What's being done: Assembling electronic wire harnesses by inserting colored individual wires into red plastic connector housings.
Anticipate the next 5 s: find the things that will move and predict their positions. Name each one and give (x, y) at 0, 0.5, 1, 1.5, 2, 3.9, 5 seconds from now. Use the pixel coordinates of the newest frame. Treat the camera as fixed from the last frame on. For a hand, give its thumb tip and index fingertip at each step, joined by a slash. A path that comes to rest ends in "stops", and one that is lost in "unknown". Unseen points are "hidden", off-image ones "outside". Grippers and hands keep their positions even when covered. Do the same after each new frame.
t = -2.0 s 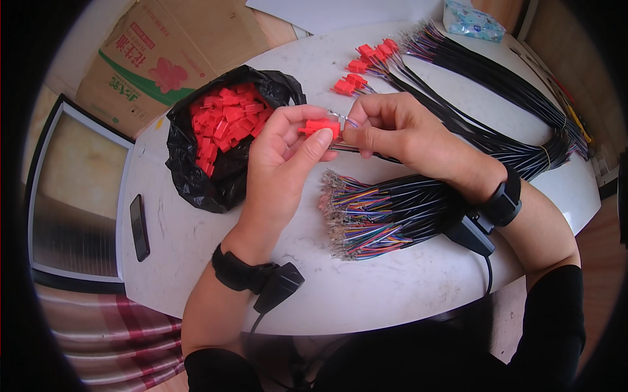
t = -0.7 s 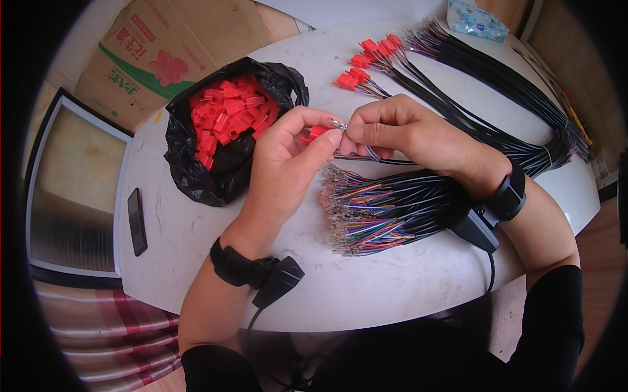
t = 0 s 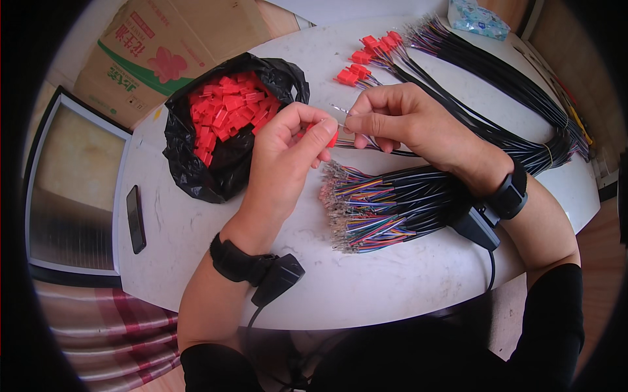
red plastic connector housing: (326, 135) (326, 122) (325, 119) (328, 122) (326, 122) (328, 119) (332, 133)
left hand: (331, 122)/(332, 124) (320, 119)/(329, 109) (319, 120)/(327, 103) (317, 121)/(328, 109) (317, 123)/(325, 109) (322, 119)/(329, 107) (325, 123)/(329, 111)
right hand: (353, 122)/(354, 136) (357, 121)/(356, 122) (365, 119)/(370, 120) (374, 132)/(384, 131) (375, 133)/(383, 134) (361, 127)/(368, 132) (357, 119)/(356, 137)

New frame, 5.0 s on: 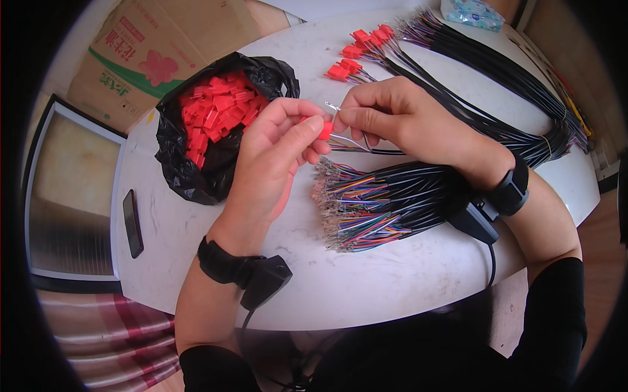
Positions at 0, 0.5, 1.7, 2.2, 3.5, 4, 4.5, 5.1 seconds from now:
red plastic connector housing: (323, 129) (325, 139) (316, 117) (317, 117) (317, 118) (320, 120) (313, 112) (321, 114)
left hand: (314, 119)/(319, 108) (323, 122)/(328, 119) (310, 119)/(319, 103) (307, 119)/(318, 103) (315, 122)/(324, 103) (320, 123)/(326, 105) (314, 121)/(315, 92) (328, 128)/(323, 92)
right hand: (347, 115)/(348, 133) (340, 129)/(348, 142) (357, 115)/(363, 119) (363, 123)/(369, 123) (353, 126)/(355, 131) (348, 127)/(356, 132) (353, 126)/(353, 140) (354, 143)/(350, 161)

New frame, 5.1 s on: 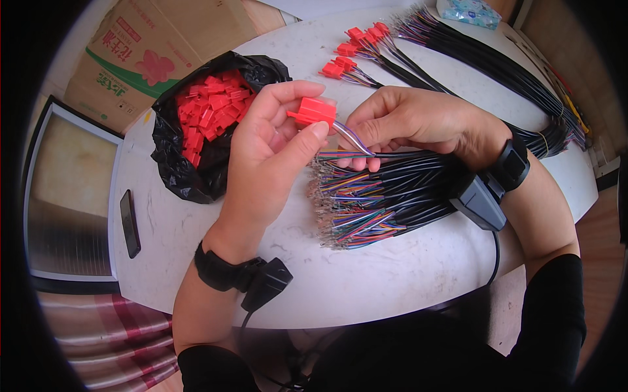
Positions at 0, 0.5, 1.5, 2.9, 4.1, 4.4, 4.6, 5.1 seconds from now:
red plastic connector housing: (315, 111) (311, 111) (299, 115) (310, 139) (302, 117) stops
black cable with colored wires: (380, 155) (383, 146) (373, 124) (374, 141) (373, 137) (372, 137) (373, 137) (374, 142)
left hand: (322, 125)/(317, 89) (320, 125)/(310, 86) (304, 124)/(301, 98) (310, 112)/(314, 113) (303, 112)/(313, 109) (312, 122)/(318, 100) (318, 124)/(319, 103) (311, 115)/(322, 106)
right hand: (348, 139)/(345, 157) (347, 133)/(341, 148) (342, 101)/(338, 102) (334, 117)/(335, 121) (336, 104)/(339, 112) (340, 106)/(343, 108) stops

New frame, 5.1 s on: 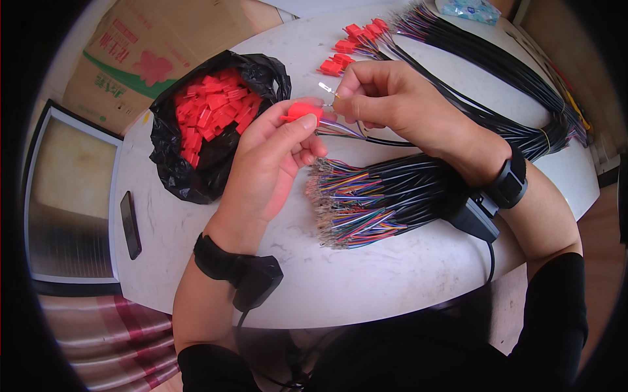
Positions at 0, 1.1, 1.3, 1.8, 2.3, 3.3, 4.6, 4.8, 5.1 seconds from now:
black cable with colored wires: (373, 140) (373, 151) (373, 152) (373, 152) (374, 151) (372, 145) (372, 141) (352, 139) (354, 138)
left hand: (309, 114)/(320, 104) (300, 125)/(310, 106) (299, 124)/(311, 105) (304, 110)/(320, 113) (307, 110)/(320, 111) (301, 109)/(315, 101) (302, 116)/(316, 96) stops
right hand: (339, 106)/(343, 111) (362, 118)/(373, 111) (355, 120)/(368, 110) (344, 123)/(351, 126) (344, 119)/(349, 129) (340, 120)/(348, 125) (343, 120)/(353, 123) (345, 122)/(355, 123) (346, 119)/(358, 118)

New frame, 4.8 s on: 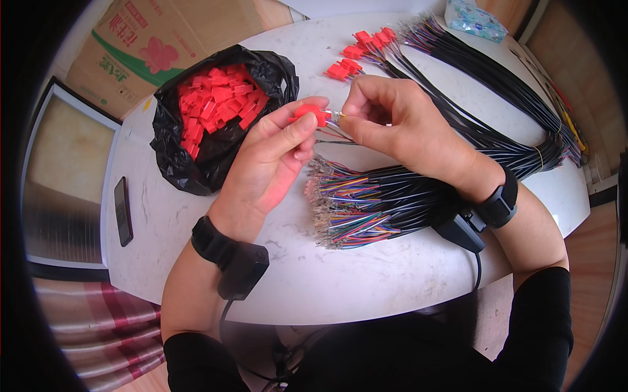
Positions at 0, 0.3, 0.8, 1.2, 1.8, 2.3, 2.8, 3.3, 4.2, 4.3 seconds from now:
black cable with colored wires: (354, 143) (357, 143) (351, 139) (354, 140) (378, 151) (376, 156) (381, 161) (378, 156) stops
left hand: (307, 116)/(323, 100) (308, 116)/(324, 99) (306, 117)/(320, 97) (306, 116)/(322, 98) (313, 114)/(322, 96) (313, 113)/(326, 110) (315, 114)/(331, 111) (315, 116)/(328, 108) stops

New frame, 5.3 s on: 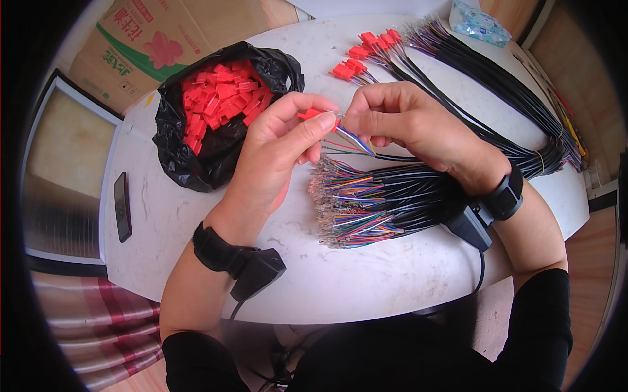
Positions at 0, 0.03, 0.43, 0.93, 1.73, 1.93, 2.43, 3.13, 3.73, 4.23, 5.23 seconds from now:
red plastic connector housing: (320, 117) (320, 117) (325, 127) (323, 125) (324, 130) (326, 130) (325, 129) (317, 118) (317, 118) (316, 118) (321, 114)
left hand: (328, 119)/(334, 108) (327, 118)/(333, 109) (324, 116)/(327, 115) (327, 116)/(330, 117) (322, 117)/(331, 115) (323, 116)/(333, 111) (323, 115)/(331, 113) (319, 124)/(325, 102) (316, 125)/(324, 101) (314, 125)/(322, 100) (321, 118)/(327, 97)
right hand: (349, 123)/(352, 134) (349, 124)/(352, 135) (346, 125)/(351, 134) (346, 126)/(353, 135) (355, 116)/(356, 124) (360, 110)/(356, 121) (348, 117)/(351, 125) (366, 109)/(368, 115) (361, 118)/(369, 123) (359, 120)/(367, 123) (351, 123)/(354, 130)

